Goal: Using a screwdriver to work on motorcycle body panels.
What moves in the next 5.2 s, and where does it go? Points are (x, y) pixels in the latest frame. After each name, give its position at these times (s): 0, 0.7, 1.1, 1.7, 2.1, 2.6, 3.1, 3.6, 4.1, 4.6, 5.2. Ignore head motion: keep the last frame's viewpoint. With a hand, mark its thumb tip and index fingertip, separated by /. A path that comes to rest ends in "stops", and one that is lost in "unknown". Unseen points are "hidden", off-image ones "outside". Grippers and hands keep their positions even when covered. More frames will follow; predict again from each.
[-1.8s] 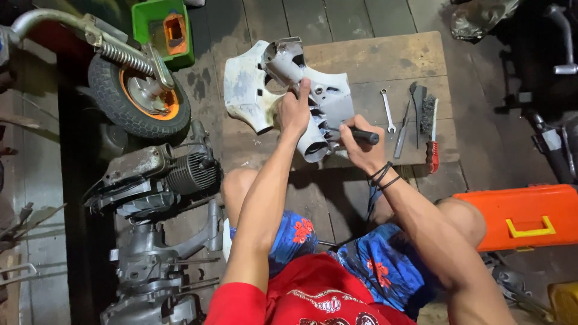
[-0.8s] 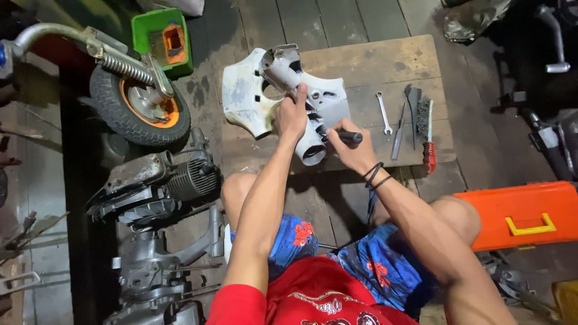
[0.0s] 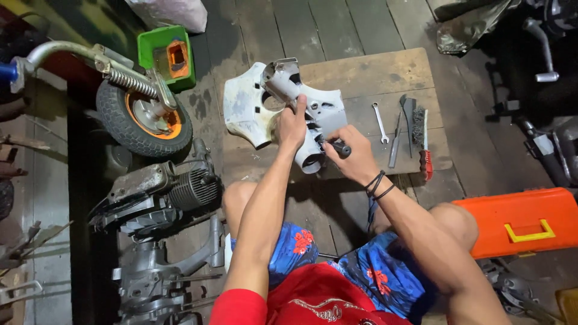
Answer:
left hand: (304, 96)/(302, 120) (305, 96)/(300, 118) (306, 100)/(301, 122) (305, 99)/(300, 123) (307, 98)/(303, 122) (306, 100)/(303, 125) (308, 97)/(304, 124) (307, 102)/(302, 126) (304, 98)/(302, 125) (315, 99)/(309, 126) (307, 96)/(303, 124)
right hand: (325, 144)/(329, 140) (332, 138)/(336, 143) (327, 138)/(332, 144) (322, 140)/(330, 146) (323, 140)/(331, 145) (327, 138)/(332, 144) (326, 139)/(332, 146) (330, 135)/(337, 144) (325, 136)/(332, 143) (334, 134)/(339, 143) (329, 138)/(336, 145)

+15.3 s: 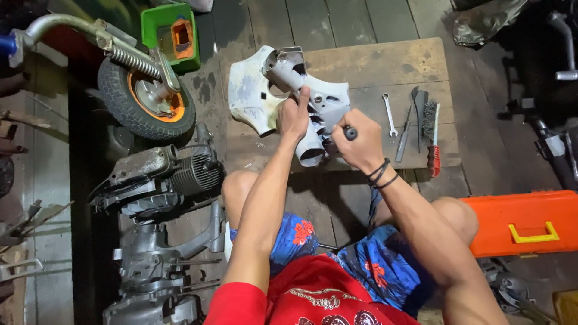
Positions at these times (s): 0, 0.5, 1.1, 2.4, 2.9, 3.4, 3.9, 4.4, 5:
right hand: (336, 127)/(341, 134) (335, 129)/(341, 137) (337, 129)/(344, 138) (335, 120)/(344, 131) (338, 122)/(345, 132) (338, 119)/(346, 132) (345, 119)/(353, 133) (337, 121)/(344, 133) (347, 124)/(352, 136)

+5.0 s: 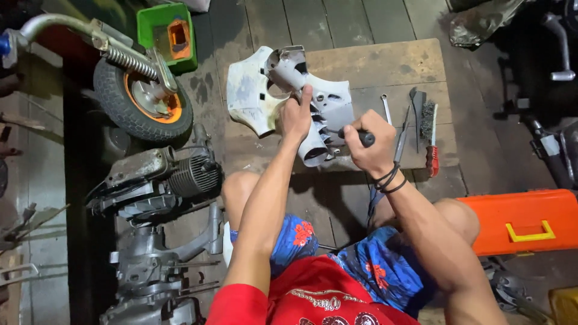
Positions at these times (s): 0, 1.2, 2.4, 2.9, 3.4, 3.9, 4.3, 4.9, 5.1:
black-handled screwdriver: (357, 135) (336, 137) (342, 129) (344, 130) (340, 130) (340, 130) (370, 121) (390, 111) (385, 111)
left hand: (310, 87)/(307, 111) (306, 82)/(305, 110) (302, 83)/(306, 105) (308, 84)/(305, 105) (316, 87)/(298, 100) (320, 92)/(302, 100) (330, 97)/(307, 104) (337, 99)/(315, 103) (338, 98)/(315, 108)
right hand: (348, 125)/(352, 137) (326, 132)/(330, 134) (333, 127)/(336, 127) (334, 130)/(338, 122) (331, 134)/(335, 123) (331, 134)/(334, 121) (367, 123)/(364, 115) (388, 106)/(385, 103) (380, 106)/(379, 104)

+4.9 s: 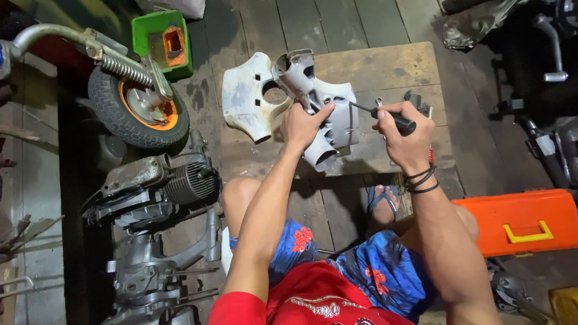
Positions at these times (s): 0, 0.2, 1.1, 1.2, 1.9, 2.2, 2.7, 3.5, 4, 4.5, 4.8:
left hand: (331, 105)/(310, 109) (332, 104)/(310, 114) (337, 105)/(314, 119) (338, 106)/(315, 120) (340, 106)/(318, 124) (339, 108)/(315, 126) (338, 108)/(316, 127) (343, 115)/(320, 129) (339, 117)/(318, 130) (335, 113)/(314, 126) (337, 115)/(315, 125)
right hand: (381, 111)/(379, 108) (374, 111)/(372, 109) (376, 111)/(373, 114) (374, 112)/(373, 115) (375, 112)/(374, 118) (383, 109)/(380, 116) (384, 107)/(383, 119) (393, 96)/(389, 111) (392, 98)/(389, 113) (383, 99)/(381, 114) (388, 96)/(383, 111)

